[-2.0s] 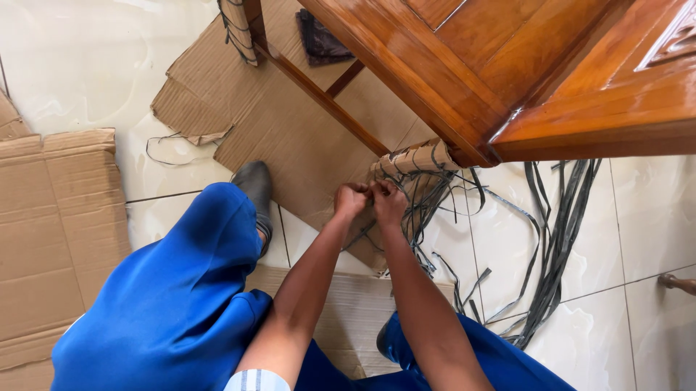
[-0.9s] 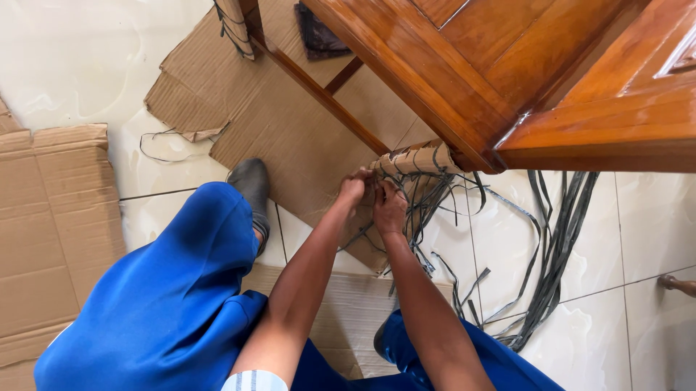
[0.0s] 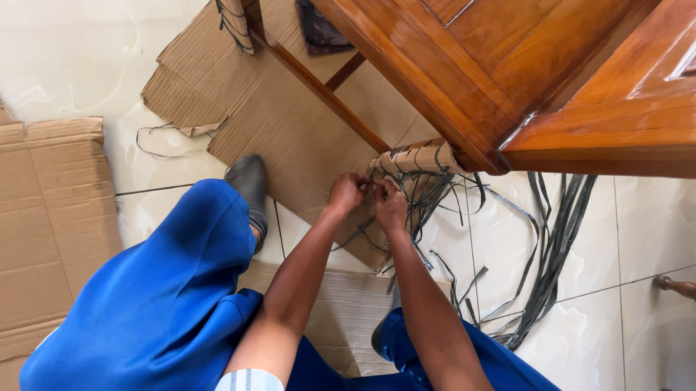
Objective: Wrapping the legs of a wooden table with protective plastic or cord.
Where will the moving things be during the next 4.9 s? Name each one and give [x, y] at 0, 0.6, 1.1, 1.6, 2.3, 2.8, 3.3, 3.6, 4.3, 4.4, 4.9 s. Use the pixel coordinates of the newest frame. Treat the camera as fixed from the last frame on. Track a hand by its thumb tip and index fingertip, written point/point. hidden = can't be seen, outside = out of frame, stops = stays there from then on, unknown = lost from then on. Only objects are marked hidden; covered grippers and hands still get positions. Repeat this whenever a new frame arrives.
black plastic tying cord: [371, 184] [384, 177] [391, 175] [391, 178] [381, 180] [378, 180] [379, 182] [378, 181] [376, 179] [377, 179] [383, 176]
left hand: [366, 187]/[369, 182] [360, 186]/[359, 186] [356, 174]/[357, 175] [359, 193]/[357, 190] [370, 186]/[368, 184] [375, 177]/[372, 176] [373, 177]/[371, 180] [371, 178]/[373, 182] [370, 185]/[371, 179] [369, 186]/[371, 181] [363, 174]/[365, 173]
right hand: [377, 185]/[375, 180] [389, 181]/[399, 188] [406, 179]/[406, 188] [389, 183]/[388, 180] [375, 185]/[376, 177] [377, 184]/[379, 181] [381, 188]/[379, 184] [382, 183]/[380, 182] [376, 186]/[377, 181] [376, 187]/[375, 182] [389, 185]/[394, 187]

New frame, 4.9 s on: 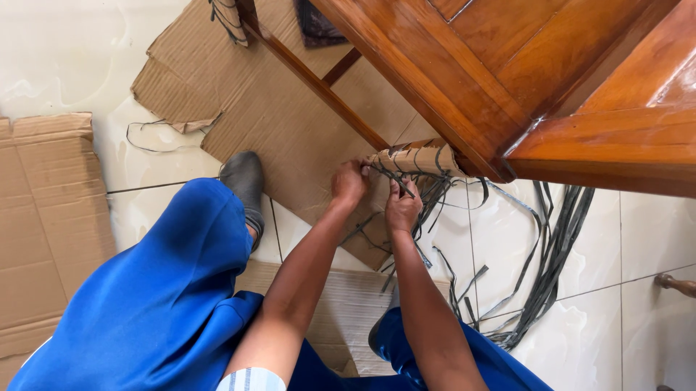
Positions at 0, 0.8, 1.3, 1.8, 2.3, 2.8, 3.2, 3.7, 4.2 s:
black plastic tying cord: [387, 174] [396, 140] stops
left hand: [365, 169]/[368, 168] [362, 187]/[365, 171] [365, 192]/[368, 175] [363, 202]/[367, 190] [366, 206]/[371, 194] [370, 210]/[376, 195] [368, 204]/[372, 194] [351, 196]/[352, 191] [346, 171]/[346, 169]
right hand: [393, 181]/[397, 183] [380, 200]/[382, 198] [375, 215]/[377, 212] [421, 207]/[422, 202] [396, 207]/[409, 190] [393, 206]/[403, 193] [412, 205]/[413, 199] [416, 205]/[416, 202] [428, 204]/[428, 203]

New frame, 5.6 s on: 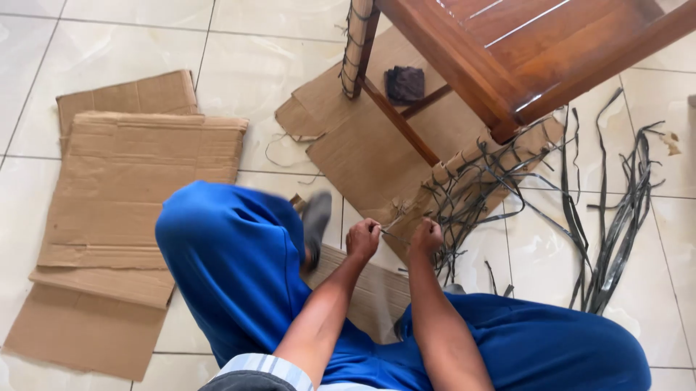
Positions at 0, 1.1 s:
short thin piece of cord: [387, 227] [373, 214]
left hand: [378, 228]/[379, 228] [304, 215]/[297, 206]
right hand: [426, 218]/[424, 219] [362, 212]/[363, 218]

